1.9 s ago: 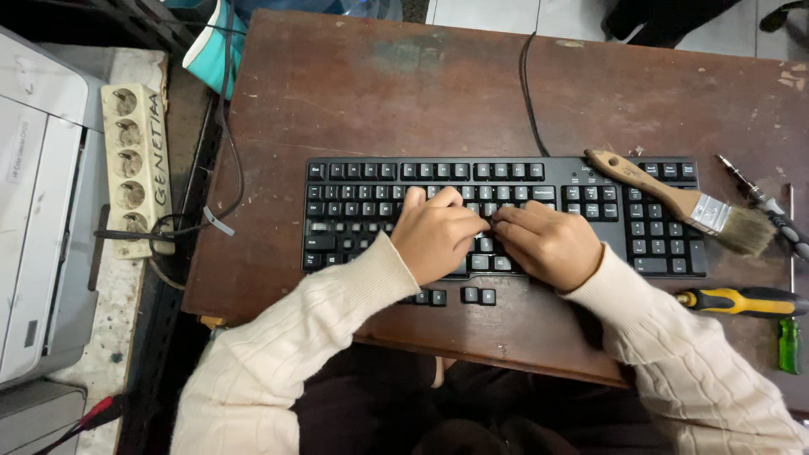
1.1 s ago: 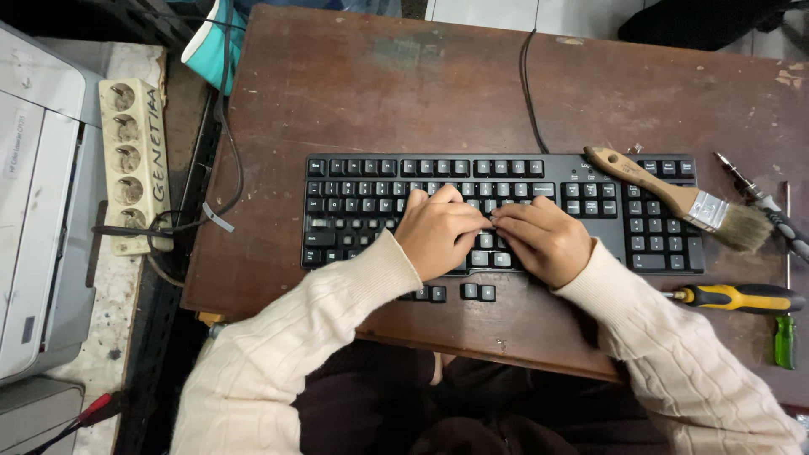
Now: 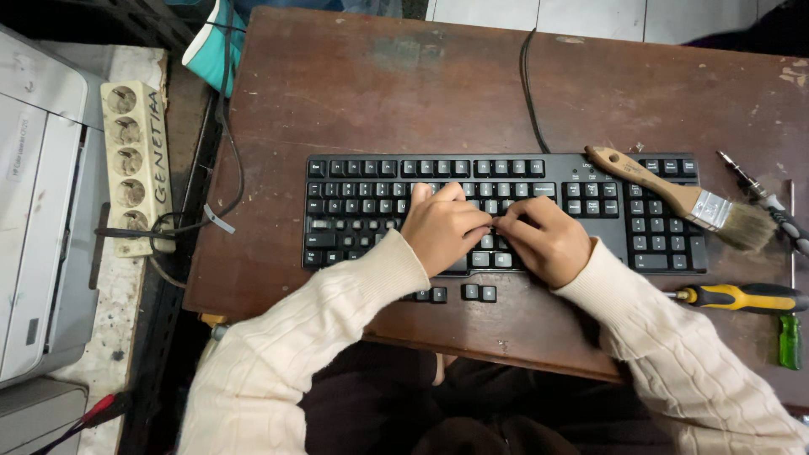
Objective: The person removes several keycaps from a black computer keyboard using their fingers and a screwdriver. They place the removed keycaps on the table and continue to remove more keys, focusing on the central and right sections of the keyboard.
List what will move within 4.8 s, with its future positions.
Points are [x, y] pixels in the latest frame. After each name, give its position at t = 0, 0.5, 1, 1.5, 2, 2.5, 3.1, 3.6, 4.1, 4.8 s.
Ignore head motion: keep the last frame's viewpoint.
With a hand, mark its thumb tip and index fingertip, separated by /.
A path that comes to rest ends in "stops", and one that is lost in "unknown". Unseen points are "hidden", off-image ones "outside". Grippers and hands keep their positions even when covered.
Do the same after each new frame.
black keycap: [488, 293] [488, 293] [488, 293] [488, 293] [488, 293] [488, 293] [488, 293] [488, 293] [484, 288] [481, 218]
left hand: [487, 227]/[487, 227] [493, 222]/[497, 218] [485, 228]/[487, 222] [487, 229]/[487, 226] [487, 226]/[487, 226] [489, 226]/[488, 228] [485, 227]/[484, 230] [473, 233]/[490, 227] [450, 213]/[468, 205] [455, 211]/[458, 214]
right hand: [503, 226]/[499, 228] [511, 220]/[503, 213] [500, 225]/[495, 218] [502, 226]/[498, 222] [504, 226]/[500, 224] [504, 229]/[498, 231] [515, 226]/[504, 225] [515, 231]/[507, 229] [490, 302]/[488, 297] [482, 231]/[479, 222]

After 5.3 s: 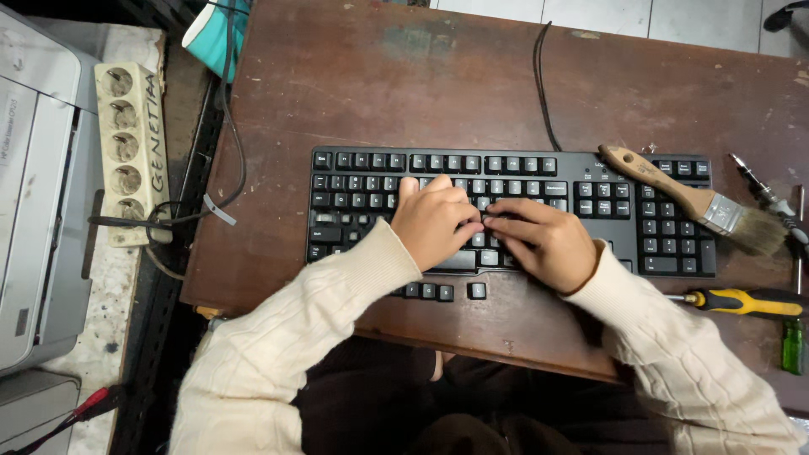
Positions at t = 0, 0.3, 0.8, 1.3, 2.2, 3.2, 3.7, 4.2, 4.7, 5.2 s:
black keycap: [477, 291] [477, 291] [477, 291] [477, 291] [477, 291] [471, 295] [471, 219] stops
left hand: [477, 225]/[472, 226] [478, 222]/[472, 224] [476, 219]/[472, 226] [477, 221]/[474, 223] [480, 221]/[476, 223] [458, 208]/[454, 209] [455, 211]/[453, 215] [459, 220]/[456, 227] stops
right hand: [496, 229]/[489, 228] [494, 228]/[491, 225] [493, 223]/[489, 222] [493, 227]/[489, 226] [501, 234]/[493, 232] [478, 308]/[473, 303] [471, 231]/[472, 224] [473, 226]/[473, 227] [472, 225]/[472, 227] [478, 223]/[473, 224]

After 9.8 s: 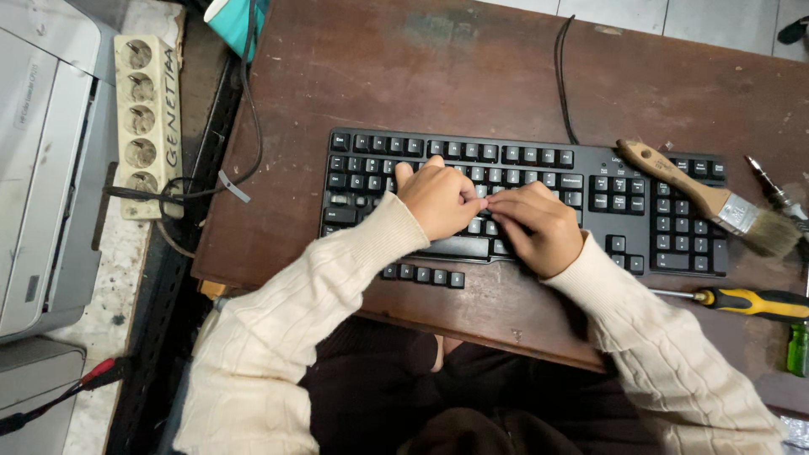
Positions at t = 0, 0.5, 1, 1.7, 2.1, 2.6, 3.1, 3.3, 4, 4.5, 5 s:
black keycap: [456, 279] [456, 279] [456, 279] [456, 279] [455, 281] [478, 211] [464, 206] stops
left hand: [480, 204]/[470, 216] [479, 201]/[471, 214] [474, 208]/[467, 215] [468, 195]/[464, 202] [460, 197]/[454, 205] [454, 193]/[448, 199] [454, 200]/[454, 207] [454, 202]/[454, 208] [457, 207]/[452, 210] [456, 206]/[453, 212] [455, 214]/[457, 207]
right hand: [491, 211]/[486, 211] [490, 208]/[487, 207] [492, 214]/[485, 220] [506, 218]/[493, 212] [455, 293]/[458, 285] [483, 218]/[482, 210] [463, 211]/[461, 210] [468, 211]/[464, 212] [476, 225]/[468, 219] [472, 223]/[467, 222] [470, 212]/[465, 209]

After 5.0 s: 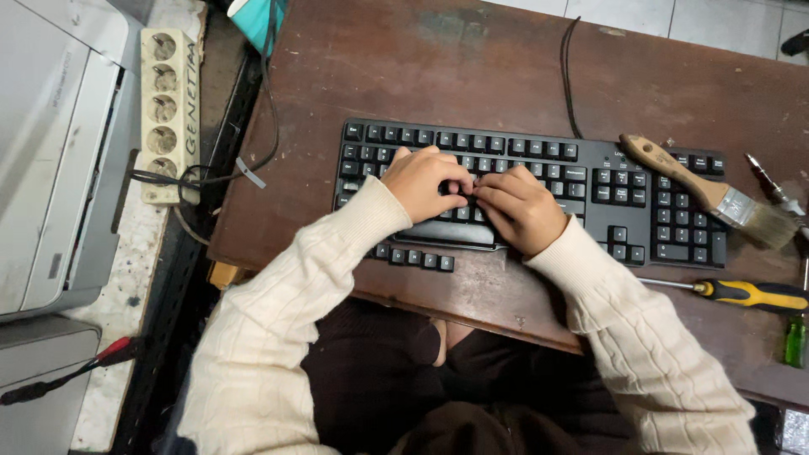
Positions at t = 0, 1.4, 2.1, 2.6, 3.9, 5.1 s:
left hand: [462, 202]/[464, 195] [474, 185]/[474, 185] [471, 180]/[471, 179] [471, 186]/[467, 183] [476, 205]/[466, 198] [475, 207]/[461, 203]
right hand: [477, 199]/[472, 196] [484, 190]/[481, 187] [482, 186]/[480, 179] [480, 192]/[476, 185] [483, 207]/[473, 198] [481, 212]/[469, 200]

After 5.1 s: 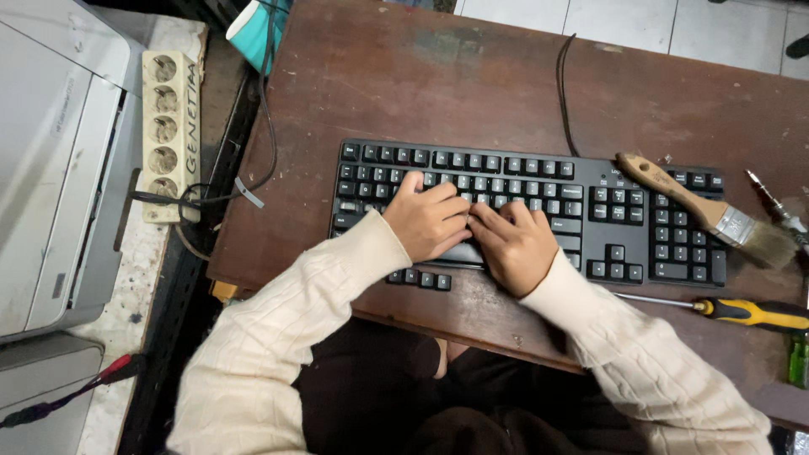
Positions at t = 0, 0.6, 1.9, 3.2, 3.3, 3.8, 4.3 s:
yellow and black screwdriver: [733, 311] [733, 311] [729, 323] [567, 253] [555, 241] [602, 241] [654, 253]
left hand: [472, 228]/[458, 224] [457, 207]/[458, 208] [457, 232]/[463, 216] [467, 232]/[465, 214] [470, 231]/[466, 214] [469, 228]/[466, 214] [469, 223]/[466, 212]
right hand: [478, 233]/[467, 221] [441, 303]/[439, 288] [711, 343]/[736, 296] [511, 253]/[528, 254] [507, 248]/[518, 249] [585, 244]/[568, 231] [634, 255]/[627, 236]

